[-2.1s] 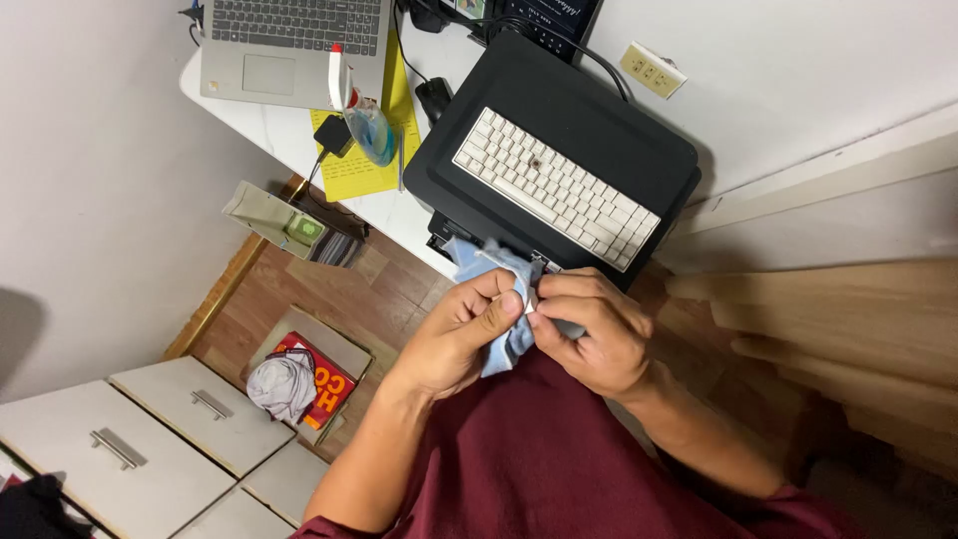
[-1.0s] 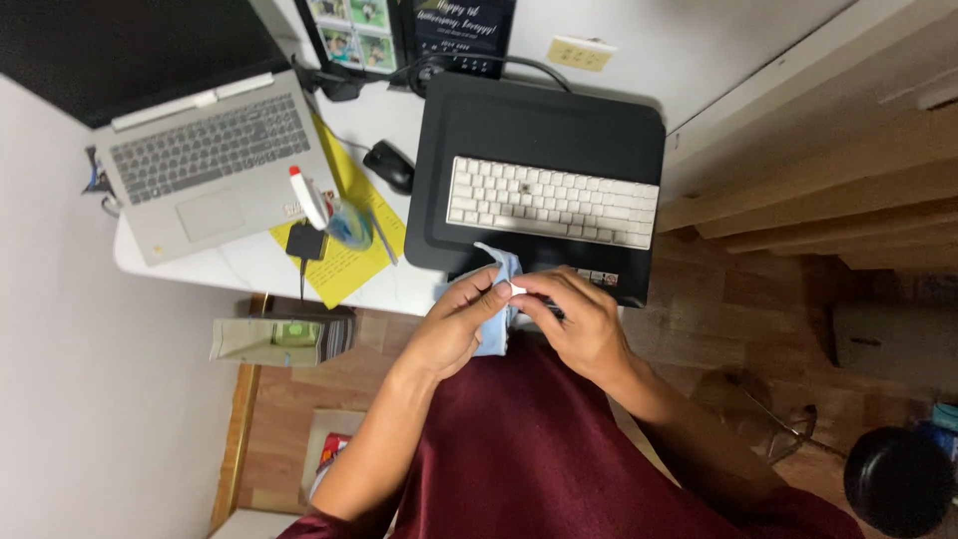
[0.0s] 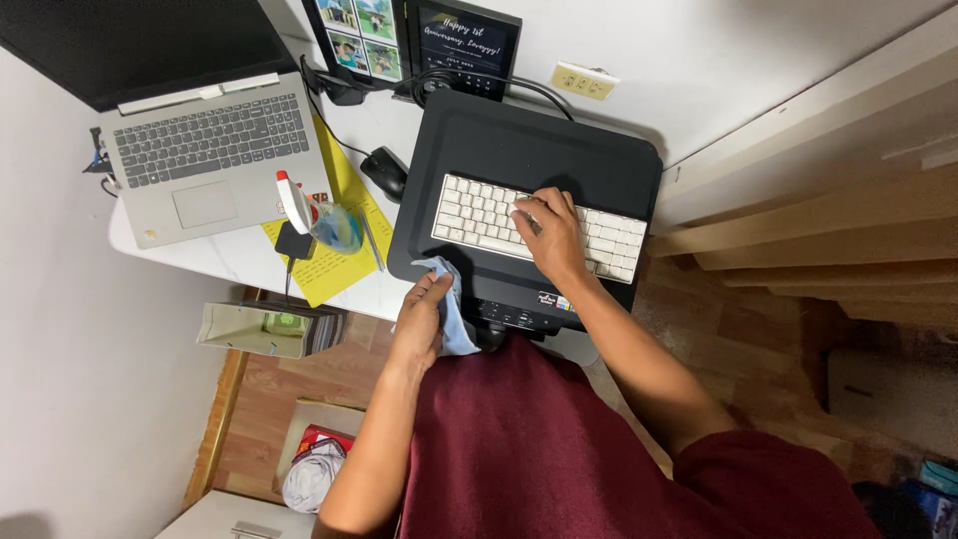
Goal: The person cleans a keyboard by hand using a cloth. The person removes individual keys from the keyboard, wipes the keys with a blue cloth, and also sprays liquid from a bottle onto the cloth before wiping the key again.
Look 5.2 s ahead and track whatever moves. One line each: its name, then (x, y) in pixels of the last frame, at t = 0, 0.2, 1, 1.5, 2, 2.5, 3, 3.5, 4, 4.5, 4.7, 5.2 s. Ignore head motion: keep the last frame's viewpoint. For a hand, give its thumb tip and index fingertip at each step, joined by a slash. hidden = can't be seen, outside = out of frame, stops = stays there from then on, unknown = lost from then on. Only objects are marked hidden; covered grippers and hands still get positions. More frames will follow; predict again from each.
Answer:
blue cloth: (451, 310) (450, 308) (447, 302) (429, 305) (423, 282) (426, 266) (468, 263) (498, 301) (481, 316) (462, 283) (451, 284) (466, 290)
white keycap: hidden hidden hidden hidden (481, 208) (482, 239) (515, 269) (531, 323) (511, 301) (495, 283) (488, 279) (494, 291)
left hand: (448, 276)/(456, 274) (446, 275)/(452, 272) (438, 268)/(447, 266) (412, 270)/(425, 275) (403, 272)/(422, 277) (382, 275)/(425, 242) (469, 274)/(497, 255) (519, 315)/(528, 306) (520, 339)/(540, 325) (437, 290)/(464, 277) (463, 306)/(471, 287) (462, 304)/(480, 299)
right hand: (514, 217)/(516, 206) (513, 216)/(514, 210) (518, 221)/(515, 219) (493, 210)/(499, 206) (476, 212)/(485, 202) (488, 240)/(475, 225) (516, 280)/(520, 245) (543, 332)/(541, 316) (542, 314)/(547, 302) (508, 284)/(498, 278) (500, 283)/(495, 273) (494, 320)/(495, 313)

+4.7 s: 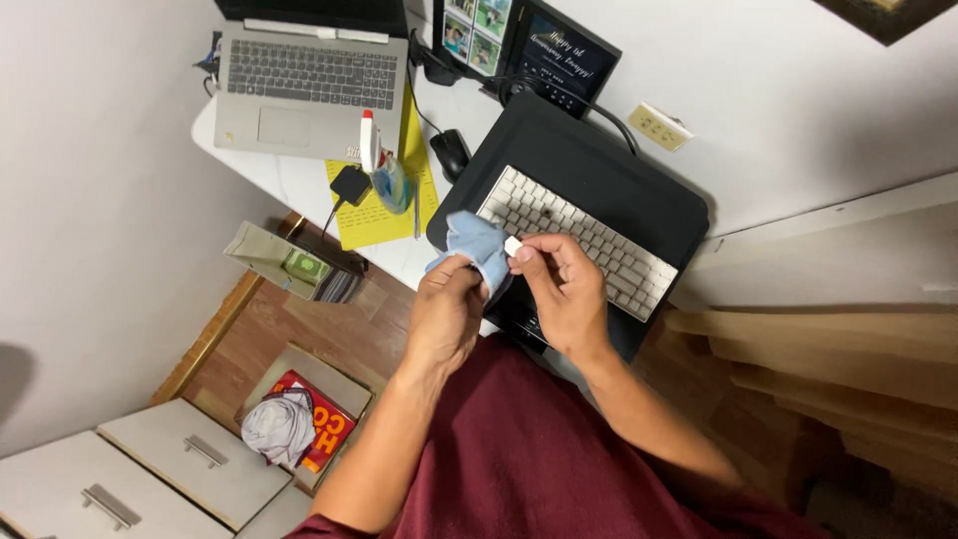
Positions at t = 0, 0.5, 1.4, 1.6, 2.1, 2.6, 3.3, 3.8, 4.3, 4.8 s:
blue cloth: (476, 247) (489, 249) (490, 244) (497, 248) (489, 250) (513, 261) (510, 260) (519, 283) (527, 285) (533, 270)
white keycap: (512, 246) (514, 254) (520, 272) (506, 266) (519, 298) (529, 291) (543, 301) (530, 285) (537, 291) (551, 286)
left hand: (480, 270)/(494, 256) (482, 259)/(499, 261) (504, 261)/(519, 270) (489, 246)/(512, 262) (510, 285)/(526, 290) (512, 274)/(532, 284) (528, 298)/(530, 299) (506, 276)/(527, 277) (523, 259)/(547, 271) (533, 267)/(546, 287)
right hand: (522, 251)/(520, 244) (507, 274)/(510, 267) (522, 269)/(525, 262) (515, 275)/(523, 268) (536, 293)/(531, 300) (542, 288)/(537, 298) (540, 298)/(542, 304) (534, 294)/(555, 274) (538, 306)/(545, 276) (551, 301)/(565, 268)

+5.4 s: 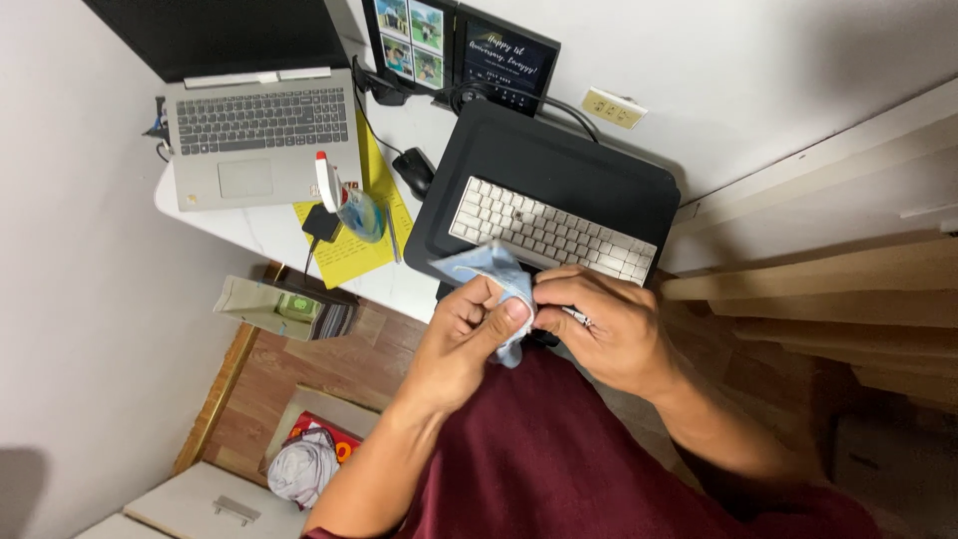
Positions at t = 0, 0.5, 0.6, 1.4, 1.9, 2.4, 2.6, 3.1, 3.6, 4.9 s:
blue cloth: (497, 279) (461, 260) (474, 264) (474, 288) (472, 287) (469, 289) (471, 286) (464, 282) (453, 265) (425, 279)
white keycap: (533, 311) (522, 276) (524, 281) (516, 208) hidden hidden hidden hidden hidden hidden
white keycap: hidden hidden hidden hidden hidden hidden hidden (497, 205) (464, 233) (467, 283)
left hand: (515, 303)/(526, 311) (505, 290)/(510, 297) (507, 292)/(516, 298) (446, 269)/(453, 278) (446, 263)/(454, 272) (441, 263)/(449, 272) (441, 262)/(449, 271) (428, 262)/(438, 270) (435, 245)/(447, 255) (450, 291)/(462, 296)
right hand: (531, 318)/(536, 296) (524, 296)/(521, 262) (527, 302)/(524, 272) (516, 215)/(517, 205) (512, 226)/(513, 223) (509, 214)/(510, 214) (499, 217)/(503, 202) (496, 211)/(502, 204) (467, 246)/(471, 221) (473, 291)/(474, 277)

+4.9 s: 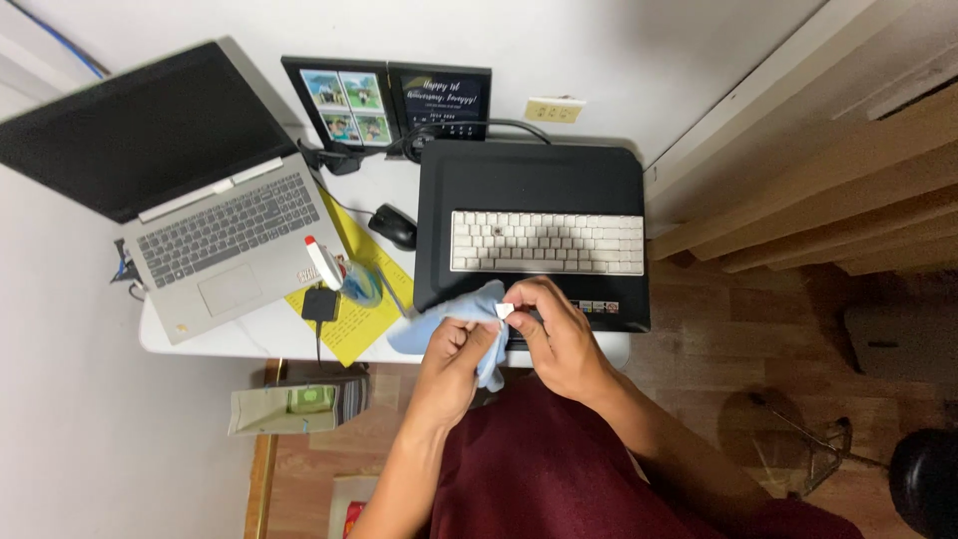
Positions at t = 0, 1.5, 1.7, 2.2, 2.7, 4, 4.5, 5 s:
blue cloth: (461, 320) (478, 299) (475, 299) (484, 287) (494, 305) (518, 328) (512, 320) (543, 318)
white keycap: (504, 310) (541, 290) (540, 289) (546, 296) (553, 302) (546, 327) (555, 333) (557, 302)
left hand: (489, 323)/(502, 324) (531, 282)/(550, 284) (518, 270)/(541, 279) (535, 278)/(542, 278) (545, 287)/(557, 292) (522, 326)/(537, 319) (532, 308)/(552, 310) (529, 295)/(551, 293)
right hand: (512, 316)/(509, 303) (546, 301)/(539, 285) (544, 295)/(538, 277) (545, 298)/(538, 278) (555, 319)/(547, 300) (555, 334)/(546, 316) (566, 334)/(560, 311) (564, 311)/(557, 287)

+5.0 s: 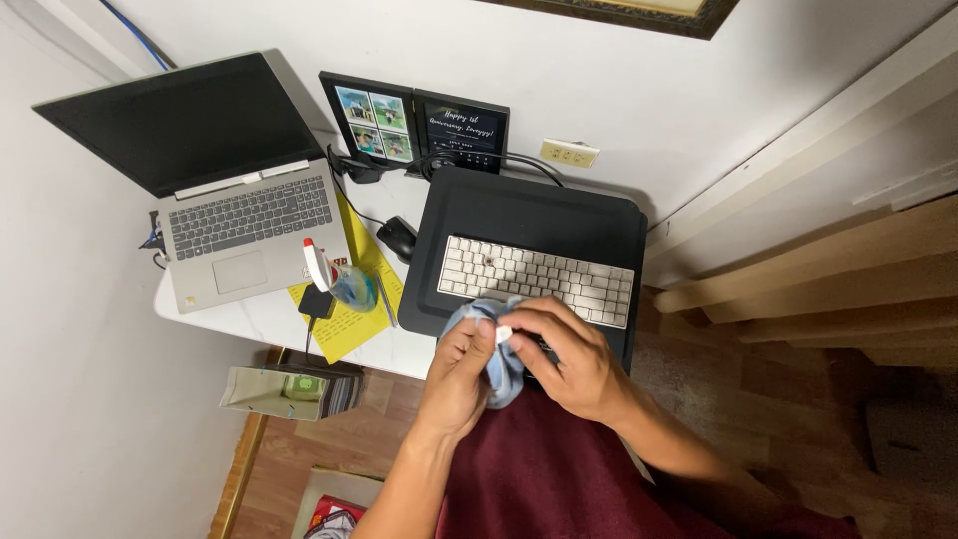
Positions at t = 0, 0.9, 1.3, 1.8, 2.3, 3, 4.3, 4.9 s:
blue cloth: (494, 347) (490, 340) (497, 351) (484, 325) (501, 363) (477, 316) (459, 320) (421, 345)
white keycap: (503, 334) (508, 321) (507, 336) (511, 335) (513, 341) (515, 337) (532, 288) (525, 256)
left hand: (483, 323)/(507, 326) (501, 338)/(510, 324) (488, 339)/(508, 318) (488, 331)/(510, 326) (485, 323)/(510, 328) (495, 345)/(506, 342) (457, 320)/(466, 319) (405, 318)/(417, 320)
right hand: (509, 344)/(505, 320) (516, 334)/(505, 318) (510, 349)/(506, 322) (513, 344)/(511, 320) (520, 345)/(513, 322) (517, 348)/(504, 324) (541, 297)/(533, 287) (529, 258)/(521, 251)

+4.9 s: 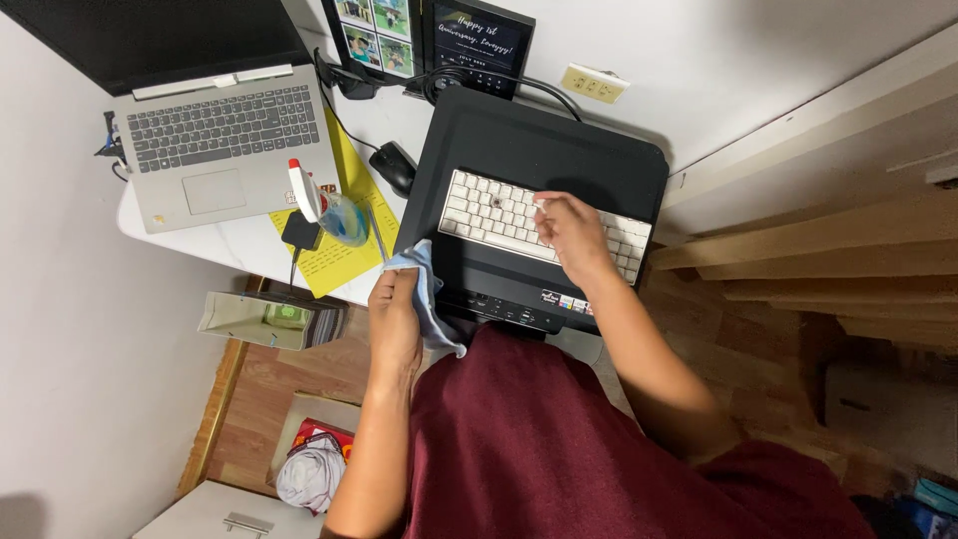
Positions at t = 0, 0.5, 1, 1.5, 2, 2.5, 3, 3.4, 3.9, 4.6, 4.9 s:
blue cloth: (427, 296) (421, 293) (418, 293) (417, 294) (415, 289) (408, 286) (415, 249) (466, 270) (464, 288) (454, 245) (451, 245)
white keycap: (540, 204) (503, 197) (501, 197) hidden hidden hidden hidden hidden hidden hidden hidden
white keycap: hidden hidden hidden hidden hidden (492, 186) (564, 187) (620, 233) (613, 253) (505, 273) (505, 273)
left hand: (410, 267)/(422, 270) (403, 267)/(416, 260) (403, 265)/(417, 259) (403, 264)/(416, 260) (403, 270)/(415, 262) (397, 267)/(412, 265) (386, 264)/(402, 237) (427, 252)/(450, 244) (429, 272)/(453, 257) (469, 227)/(479, 218) (453, 234)/(462, 227)
right hand: (546, 207)/(536, 198) (505, 205)/(503, 192) (502, 205)/(501, 200) (502, 220)/(503, 208) (488, 207)/(492, 193) (486, 193)/(494, 183) (559, 200)/(585, 162) (615, 241)/(662, 206) (611, 271)/(642, 225) (559, 245)/(546, 241) (527, 258)/(527, 250)

